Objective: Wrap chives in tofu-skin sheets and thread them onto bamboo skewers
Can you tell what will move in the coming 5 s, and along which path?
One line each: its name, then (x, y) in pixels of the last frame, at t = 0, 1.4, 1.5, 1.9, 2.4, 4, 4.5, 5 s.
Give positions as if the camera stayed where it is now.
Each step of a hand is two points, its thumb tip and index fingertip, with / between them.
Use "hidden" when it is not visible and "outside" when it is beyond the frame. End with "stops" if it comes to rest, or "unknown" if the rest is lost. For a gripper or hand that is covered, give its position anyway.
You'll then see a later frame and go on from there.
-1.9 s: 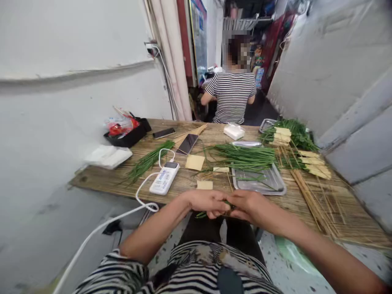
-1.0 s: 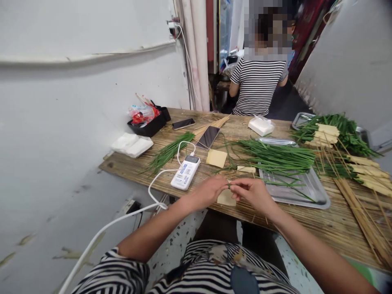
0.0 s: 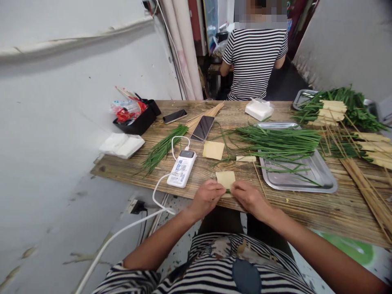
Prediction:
left hand: (225, 194)/(229, 194) (224, 194)/(225, 196) (226, 194)/(225, 198) (224, 194)/(224, 194) (226, 201)/(229, 198) (223, 202)/(227, 199) stops

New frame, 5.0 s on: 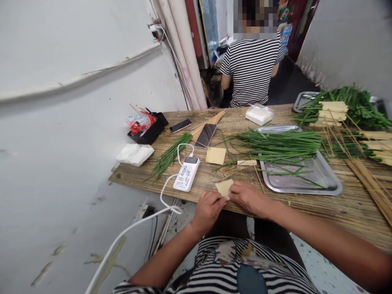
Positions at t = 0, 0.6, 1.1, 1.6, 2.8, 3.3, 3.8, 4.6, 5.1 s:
left hand: (224, 202)/(227, 200) (220, 205)/(226, 201) (223, 200)/(227, 201) (223, 199)/(226, 200) (226, 200)/(229, 197) (225, 197)/(228, 197) (225, 200)/(231, 195) (225, 197)/(230, 193) (226, 192)/(228, 193)
right hand: (230, 198)/(235, 203) (229, 197)/(237, 204) (231, 197)/(236, 201) (232, 196)/(238, 201) (231, 195)/(238, 198) (231, 193)/(237, 198) (229, 191)/(237, 196) (230, 192)/(235, 195) (229, 192)/(235, 194)

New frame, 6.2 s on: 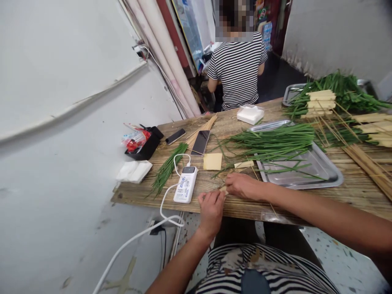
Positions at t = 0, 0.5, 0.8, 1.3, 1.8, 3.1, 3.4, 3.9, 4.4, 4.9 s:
bamboo skewer with a tofu-skin chive roll: (244, 164) (244, 164) (244, 164) (245, 165) (250, 171) (238, 206) (238, 206) (238, 206) (235, 205) (233, 202)
left hand: (224, 197)/(226, 193) (223, 190)/(226, 194) (223, 193)/(226, 189) (224, 191)/(226, 189) (223, 190)/(225, 190) stops
right hand: (227, 193)/(235, 194) (226, 193)/(229, 192) (225, 190)/(230, 191) (253, 172)/(255, 178) (264, 175)/(267, 181) (255, 211)/(255, 221) (255, 212)/(255, 222) (255, 211)/(255, 222) (252, 213)/(252, 222) (249, 209)/(247, 216)

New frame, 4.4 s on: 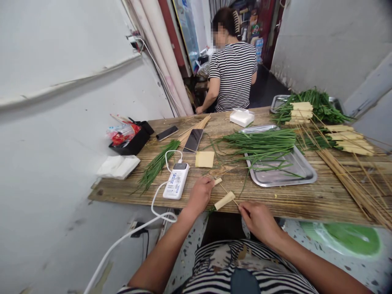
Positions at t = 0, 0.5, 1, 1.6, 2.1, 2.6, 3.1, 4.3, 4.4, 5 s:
pale yellow tofu-skin sheet: (217, 182) (216, 182) (217, 182) (215, 181) (259, 166) (285, 165) stops
bamboo skewer with a tofu-skin chive roll: (225, 200) (223, 198) (219, 192) (218, 186) (263, 171) (287, 169) stops
pale yellow tofu-skin sheet: (205, 159) (205, 159) (205, 159) (205, 159) (205, 159) (205, 159) (204, 159) (219, 182) stops
left hand: (214, 183)/(216, 187) (214, 183)/(217, 187) (211, 184)/(217, 187) (215, 192)/(213, 178) (220, 192)/(220, 179) (212, 171)/(210, 166) (200, 168)/(204, 165) (219, 201)/(224, 193) stops
right hand: (241, 206)/(240, 216) (238, 204)/(236, 211) (233, 196)/(232, 202) (232, 193)/(229, 195) (281, 184)/(273, 185) (306, 172)/(309, 177) (211, 169)/(211, 168) (284, 149)/(287, 154) (292, 147)/(291, 148) (285, 148)/(287, 152)

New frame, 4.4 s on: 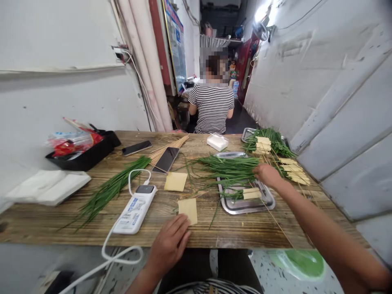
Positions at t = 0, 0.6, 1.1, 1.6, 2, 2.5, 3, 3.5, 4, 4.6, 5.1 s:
pale yellow tofu-skin sheet: (187, 212) (194, 251) stops
small bunch of green chives: hidden hidden hidden (239, 166) (243, 175) (232, 197) (231, 199) (221, 200) (218, 198) (225, 197) (231, 196)
left hand: (186, 233)/(192, 222) (185, 232)/(192, 221) (186, 232)/(192, 221) (196, 220)/(204, 209) (249, 180)/(250, 178) (253, 182)/(249, 184) (256, 184)/(250, 186) (237, 177)/(238, 182) (231, 191)/(230, 197) (227, 197)/(226, 207) (230, 197)/(231, 208)
right hand: (256, 175)/(256, 175) (251, 175)/(253, 178) (253, 172)/(253, 175) (259, 170)/(256, 170) (253, 180)/(243, 173) (262, 177)/(251, 163) (254, 184)/(244, 168) (251, 167)/(249, 174) (231, 187)/(226, 185) (231, 194)/(235, 196) (236, 196)/(237, 196)

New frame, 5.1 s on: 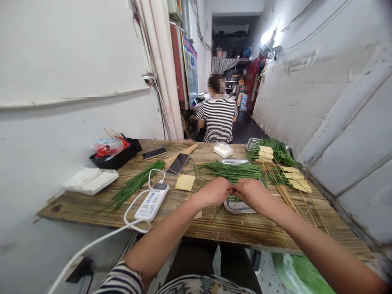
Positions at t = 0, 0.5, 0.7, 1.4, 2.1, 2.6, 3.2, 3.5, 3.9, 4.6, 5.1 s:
small bunch of green chives: (230, 192) (231, 186) (230, 186) (226, 193) (218, 205) (220, 198) (216, 196) (214, 200) (219, 200) (185, 215) (194, 206)
left hand: (229, 192)/(229, 201) (231, 181)/(228, 192) (228, 181)/(226, 192) (230, 178)/(230, 189) (237, 190)/(230, 196) (230, 197)/(221, 204) (219, 182)/(221, 191) (217, 178)/(221, 185) (222, 176)/(225, 179) (200, 207)/(195, 211) (190, 210)/(195, 209)
right hand: (234, 193)/(235, 194) (237, 184)/(241, 190) (235, 183)/(239, 189) (228, 180)/(230, 189) (233, 194)/(226, 189) (234, 193)/(231, 195) (233, 184)/(232, 187) (230, 188)/(228, 190) (223, 198)/(216, 190) (199, 205)/(196, 208) (197, 207)/(194, 209)

